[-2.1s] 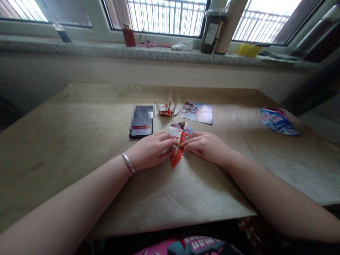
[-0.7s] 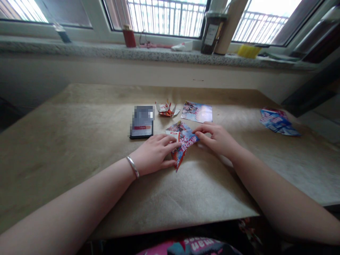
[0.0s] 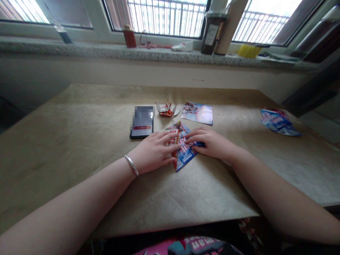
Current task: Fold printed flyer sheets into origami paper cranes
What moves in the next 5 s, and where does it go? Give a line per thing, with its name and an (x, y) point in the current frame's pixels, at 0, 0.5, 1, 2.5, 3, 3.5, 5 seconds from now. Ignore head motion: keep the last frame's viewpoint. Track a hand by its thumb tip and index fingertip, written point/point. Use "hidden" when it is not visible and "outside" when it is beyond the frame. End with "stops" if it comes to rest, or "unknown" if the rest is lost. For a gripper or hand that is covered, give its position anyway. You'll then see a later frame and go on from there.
red and blue flyer sheet: (182, 144) (180, 145) (179, 144) (181, 135) (181, 133) (180, 134) (178, 134)
left hand: (177, 160)/(182, 147) (168, 152)/(173, 149) (167, 152)/(170, 144) (165, 141)/(156, 143) (162, 138)/(168, 132) (172, 154)/(178, 144) (164, 141)/(167, 127)
right hand: (193, 147)/(186, 145) (192, 148)/(185, 146) (193, 150)/(186, 146) (199, 142)/(200, 144) (195, 139)/(191, 131) (193, 142)/(186, 143) (195, 139)/(190, 130)

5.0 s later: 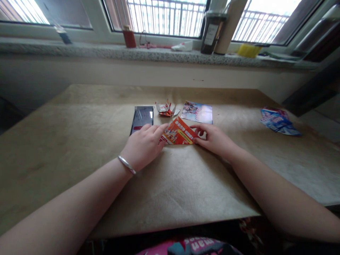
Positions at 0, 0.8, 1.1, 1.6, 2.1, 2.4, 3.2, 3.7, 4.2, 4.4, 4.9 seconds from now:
red and blue flyer sheet: (178, 133) (178, 139) (178, 141) (176, 142) (175, 143) (176, 141) (174, 138) stops
left hand: (164, 140)/(166, 126) (173, 155)/(173, 151) (174, 157)/(171, 155) (166, 156)/(165, 157) (166, 158)/(168, 156) (172, 163)/(172, 158) (171, 148)/(168, 150) (169, 145)/(165, 148) (166, 144)/(164, 147) (166, 144)/(164, 146) (166, 144)/(164, 143)
right hand: (195, 138)/(189, 130) (196, 146)/(195, 148) (197, 150)/(195, 151) (195, 154)/(192, 155) (192, 157)/(186, 158) (190, 154)/(185, 157) (189, 150)/(187, 148) (189, 147)/(184, 149) (188, 146)/(182, 147) stops

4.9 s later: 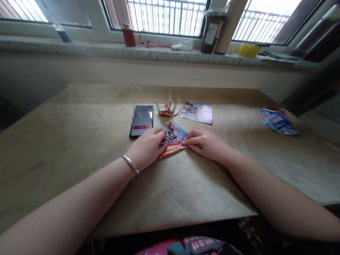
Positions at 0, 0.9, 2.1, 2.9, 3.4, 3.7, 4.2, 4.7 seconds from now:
left hand: (166, 144)/(164, 143) (168, 146)/(165, 150) (174, 155)/(178, 151) (171, 159)/(179, 154) stops
right hand: (188, 146)/(182, 146) (188, 146)/(183, 147) (188, 146)/(183, 147) (186, 151)/(180, 153) (184, 151)/(181, 153) (188, 150)/(186, 152) (190, 149)/(189, 151) (197, 145)/(196, 149)

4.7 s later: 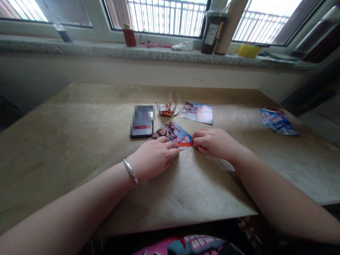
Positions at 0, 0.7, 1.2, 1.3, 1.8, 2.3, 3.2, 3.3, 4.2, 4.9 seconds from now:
red and blue flyer sheet: (174, 136) (174, 136) (174, 135) (175, 135) (177, 132) (177, 132) (178, 133) (179, 133) (182, 134) (187, 140)
left hand: (173, 157)/(179, 155) (172, 156)/(179, 155) (174, 154)/(180, 153) (175, 153)/(182, 152) (176, 152)/(186, 149) (179, 153)/(181, 152) (171, 153)/(173, 153) (170, 153)/(172, 154) (172, 153)/(176, 150) (173, 159)/(180, 151)
right hand: (198, 145)/(197, 148) (207, 142)/(205, 147) (202, 141)/(199, 142) (197, 144)/(193, 145) (191, 148)/(186, 151) (190, 149)/(189, 151) (192, 148)/(188, 149) (192, 149)/(188, 149) (197, 147)/(193, 149) (196, 140)/(188, 132)

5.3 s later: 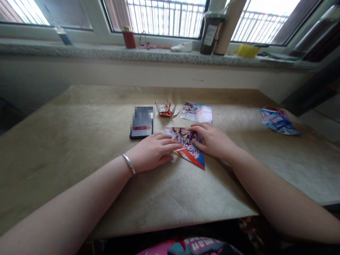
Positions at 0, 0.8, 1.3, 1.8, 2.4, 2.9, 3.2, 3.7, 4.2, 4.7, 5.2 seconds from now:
red and blue flyer sheet: (186, 145) (182, 147) (181, 142) (178, 142) (181, 142) (183, 142) (184, 143) (185, 142) stops
left hand: (173, 157)/(181, 148) (172, 153)/(173, 137) (175, 153)/(177, 147) (171, 152)/(175, 144) (172, 154)/(180, 144) (172, 153)/(181, 144) (172, 154)/(181, 146) (173, 154)/(184, 158) (171, 154)/(181, 158) (174, 157)/(178, 157) (171, 152)/(180, 151)
right hand: (194, 141)/(189, 131) (192, 156)/(183, 147) (187, 156)/(182, 140) (191, 153)/(184, 150) (190, 153)/(188, 154) (198, 154)/(193, 157) (199, 152)/(196, 155) (197, 149)/(201, 151) (191, 139)/(198, 143) stops

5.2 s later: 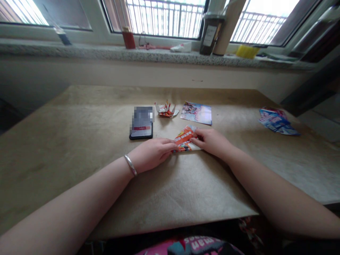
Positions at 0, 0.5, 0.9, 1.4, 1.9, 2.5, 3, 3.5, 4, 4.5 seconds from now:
right hand: (191, 140)/(195, 143) (190, 138)/(196, 140) (191, 137)/(195, 139) (191, 136)/(196, 136) (183, 145)/(186, 144) (185, 142)/(189, 143) (187, 142)/(191, 144) (187, 142)/(191, 143) (189, 142)/(194, 143) (181, 145)/(186, 144)

